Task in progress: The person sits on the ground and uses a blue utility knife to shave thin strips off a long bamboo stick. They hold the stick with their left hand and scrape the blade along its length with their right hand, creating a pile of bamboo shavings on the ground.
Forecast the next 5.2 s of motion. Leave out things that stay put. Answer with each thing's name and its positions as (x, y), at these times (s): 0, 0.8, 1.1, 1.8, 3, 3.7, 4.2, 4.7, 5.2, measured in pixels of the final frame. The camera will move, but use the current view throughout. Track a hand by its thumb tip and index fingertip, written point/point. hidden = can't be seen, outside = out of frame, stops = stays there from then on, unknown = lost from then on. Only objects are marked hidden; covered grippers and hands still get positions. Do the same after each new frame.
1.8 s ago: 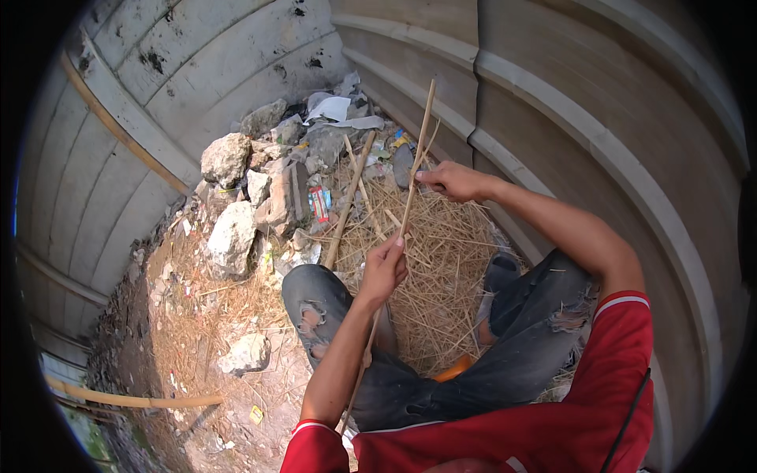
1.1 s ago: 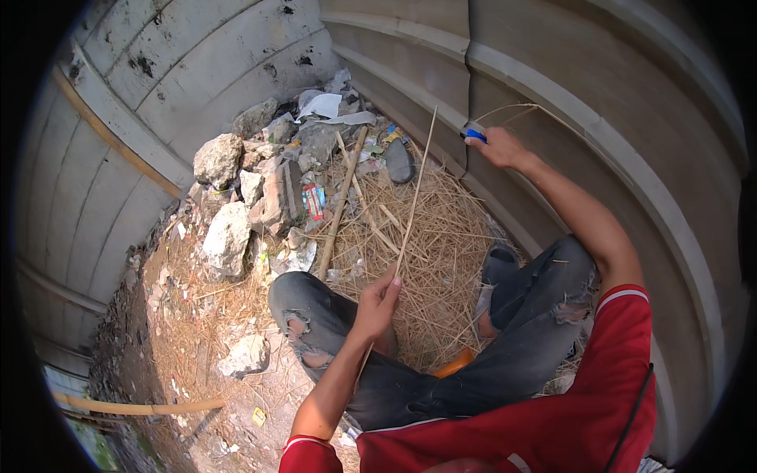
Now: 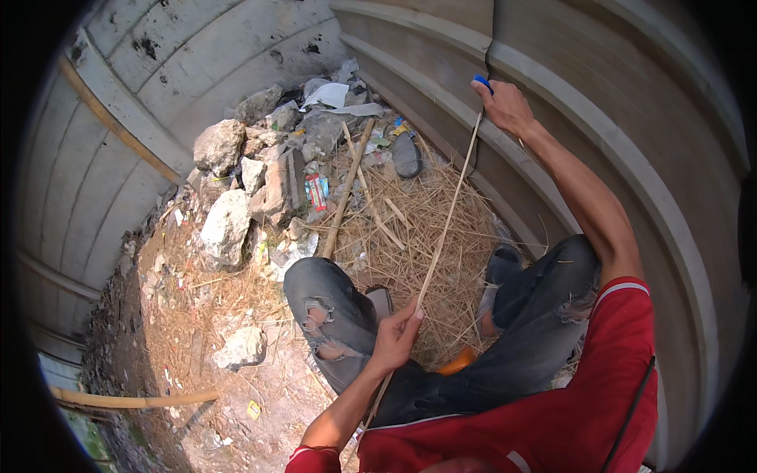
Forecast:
long bamboo stick: (423, 293) (393, 219) (391, 223) (397, 229) (428, 273) (430, 276) (410, 268) (423, 278) (440, 286)
blue utility knife: (483, 84) (409, 188) (407, 163) (423, 139) (471, 136) (505, 122) (426, 247) (482, 149) (507, 121)
left hand: (414, 298)/(411, 273) (400, 226)/(389, 205) (396, 239)/(389, 223) (403, 250)/(392, 231) (423, 283)/(438, 268) (428, 287)/(437, 270) (417, 275)/(419, 258) (425, 299)/(425, 276) (435, 307)/(437, 282)
right hand: (439, 124)/(459, 139) (399, 199)/(416, 190) (402, 167)/(422, 173) (417, 146)/(429, 149) (463, 145)/(481, 153) (502, 128)/(515, 146) (423, 255)/(437, 245) (471, 148)/(494, 167) (494, 124)/(508, 129)

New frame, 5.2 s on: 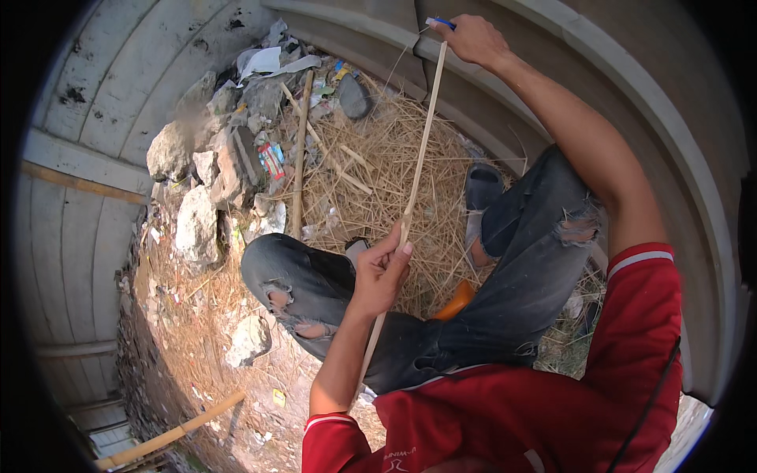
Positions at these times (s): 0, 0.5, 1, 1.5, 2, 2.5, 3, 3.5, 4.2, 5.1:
long bamboo stick: (407, 220) (381, 198) (382, 195) (369, 193) (373, 193) (378, 194) (373, 189) (378, 185) (378, 194) (386, 193)
blue utility knife: (444, 24) (400, 56) (407, 104) (414, 152) (411, 153) (416, 120) (390, 165) (392, 96) (405, 52) (385, 65)
left hand: (407, 245)/(403, 216) (393, 218)/(379, 194) (391, 218)/(372, 195) (386, 214)/(376, 198) (391, 214)/(394, 222) (397, 217)/(395, 225) (377, 204)/(376, 192) (383, 196)/(383, 184) (383, 213)/(384, 193) (382, 207)/(397, 198)
right hand: (428, 30)/(448, 33) (389, 64)/(413, 71) (417, 134)/(465, 117) (427, 172)/(434, 145) (421, 163)/(422, 145) (417, 134)/(423, 113) (384, 181)/(412, 162) (381, 105)/(413, 100) (405, 47)/(424, 64) (385, 73)/(404, 79)

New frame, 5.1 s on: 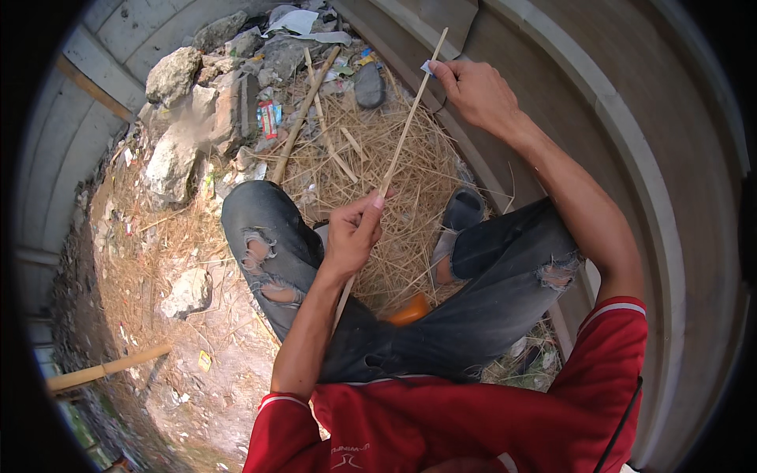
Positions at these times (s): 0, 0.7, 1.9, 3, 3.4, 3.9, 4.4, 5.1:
long bamboo stick: (386, 186) (381, 184) (370, 173) (367, 170) (372, 177) (372, 171) (366, 167) (360, 167)
blue utility knife: (431, 67) (420, 67) (381, 150) (380, 143) (384, 159) (382, 152) (376, 149) (393, 127)
left hand: (379, 198)/(393, 194) (377, 197)/(392, 191) (367, 186)/(380, 179) (365, 185)/(373, 172) (374, 194)/(377, 177) (372, 187)/(376, 170) (366, 183)/(371, 169) (367, 182)/(361, 164)
right hand: (430, 74)/(439, 87) (422, 69)/(429, 82) (384, 139)/(400, 151) (379, 140)/(392, 151) (382, 151)/(395, 164) (386, 143)/(401, 155) (381, 142)/(397, 148) (373, 134)/(391, 147)

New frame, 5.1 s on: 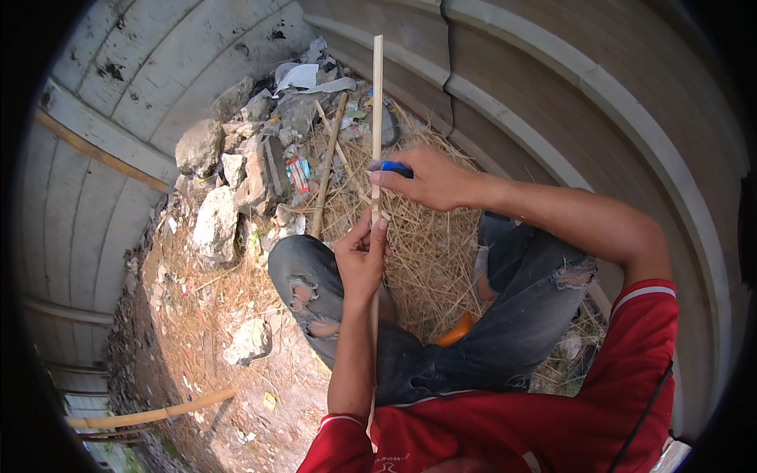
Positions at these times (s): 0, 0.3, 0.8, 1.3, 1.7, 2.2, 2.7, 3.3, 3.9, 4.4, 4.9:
long bamboo stick: (376, 209) (384, 207) (382, 201) (380, 207) (378, 206) (384, 207) (397, 213) (400, 219) (402, 233) (389, 227) (392, 220)
blue utility knife: (394, 169) (390, 129) (384, 183) (391, 194) (395, 189) (396, 188) (420, 86) (420, 78) (408, 118) (386, 170) (391, 133)
left hand: (384, 222)/(378, 206) (389, 227)/(385, 212) (388, 222)/(385, 206) (387, 224)/(384, 208) (386, 222)/(381, 206) (392, 221)/(379, 206) (404, 232)/(394, 217) (403, 238)/(407, 221) (405, 253)/(408, 235) (396, 245)/(400, 230) (398, 236)/(400, 220)
right hand: (376, 180)/(399, 186) (395, 129)/(411, 136) (387, 176)/(399, 177) (385, 183)/(404, 197) (383, 183)/(410, 193) (393, 211)/(409, 202) (420, 84)/(439, 96) (419, 80)/(435, 96) (413, 115)/(433, 125) (393, 159)/(414, 164) (394, 131)/(409, 141)

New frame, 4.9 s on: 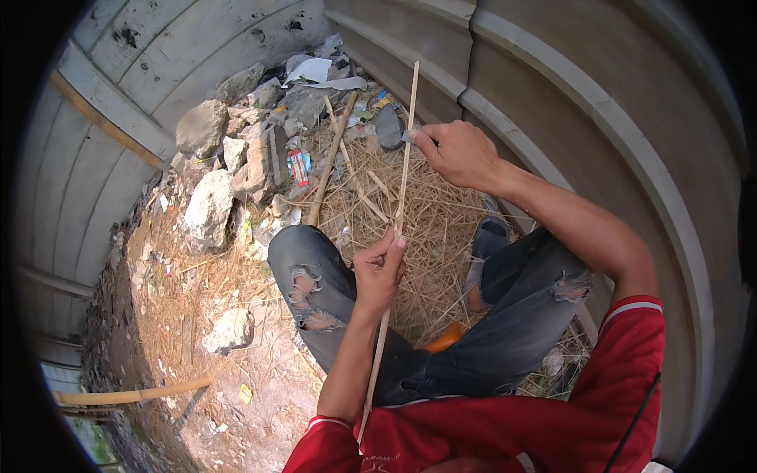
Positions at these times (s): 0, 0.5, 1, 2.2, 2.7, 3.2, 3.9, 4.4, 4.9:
long bamboo stick: (399, 222) (391, 206) (398, 208) (393, 202) (393, 208) (394, 212) (399, 213) (382, 206) (397, 232)
blue utility knife: (408, 137) (398, 192) (418, 177) (399, 185) (406, 198) (404, 206) (418, 180) (409, 184) (426, 146)
left hand: (404, 239)/(405, 223) (397, 220)/(404, 213) (409, 223)/(399, 202) (402, 226)/(394, 210) (400, 232)/(395, 212) (401, 231)/(395, 209) (404, 232)/(391, 212) (388, 224)/(387, 208) (399, 249)/(405, 244)
right hand: (412, 136)/(423, 148) (397, 188)/(422, 200) (404, 199)/(426, 199) (406, 182)/(418, 186) (401, 188)/(421, 206) (401, 199)/(424, 215) (413, 205)/(427, 202) (402, 194)/(420, 195) (418, 152)/(431, 153)

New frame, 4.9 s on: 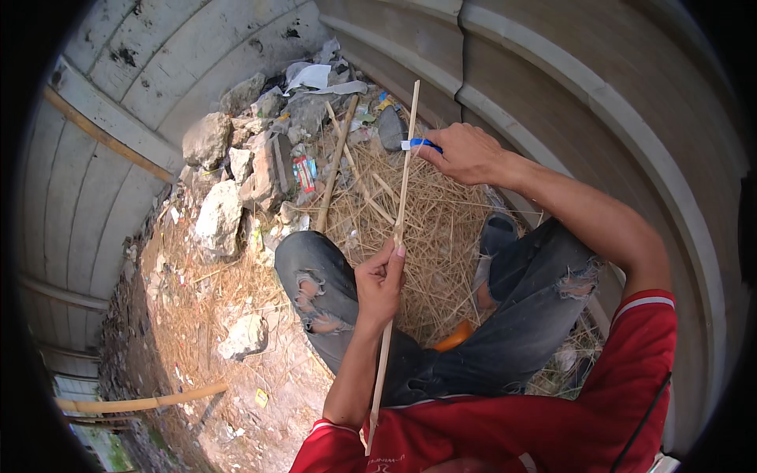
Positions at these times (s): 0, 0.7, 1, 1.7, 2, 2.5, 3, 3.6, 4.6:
long bamboo stick: (399, 232) (398, 256) (399, 252) (412, 256) (397, 234) (405, 245) (405, 256) (405, 248) (410, 220)
blue utility knife: (423, 144) (458, 101) (432, 138) (451, 115) (421, 179) (431, 140) (437, 114) (443, 109) (428, 138)
left hand: (401, 249)/(407, 243) (403, 275)/(396, 259) (405, 270)/(396, 255) (411, 273)/(415, 257) (392, 246)/(412, 235) (403, 259)/(417, 248) (403, 270)/(414, 256) (404, 265)/(410, 245) (414, 225)/(412, 205)
right hand: (415, 151)/(429, 151) (447, 105)/(466, 118) (423, 143)/(444, 148) (423, 128)/(439, 146) (408, 190)/(435, 186) (418, 151)/(449, 156) (426, 117)/(455, 127) (416, 122)/(431, 140) (417, 147)/(438, 150)

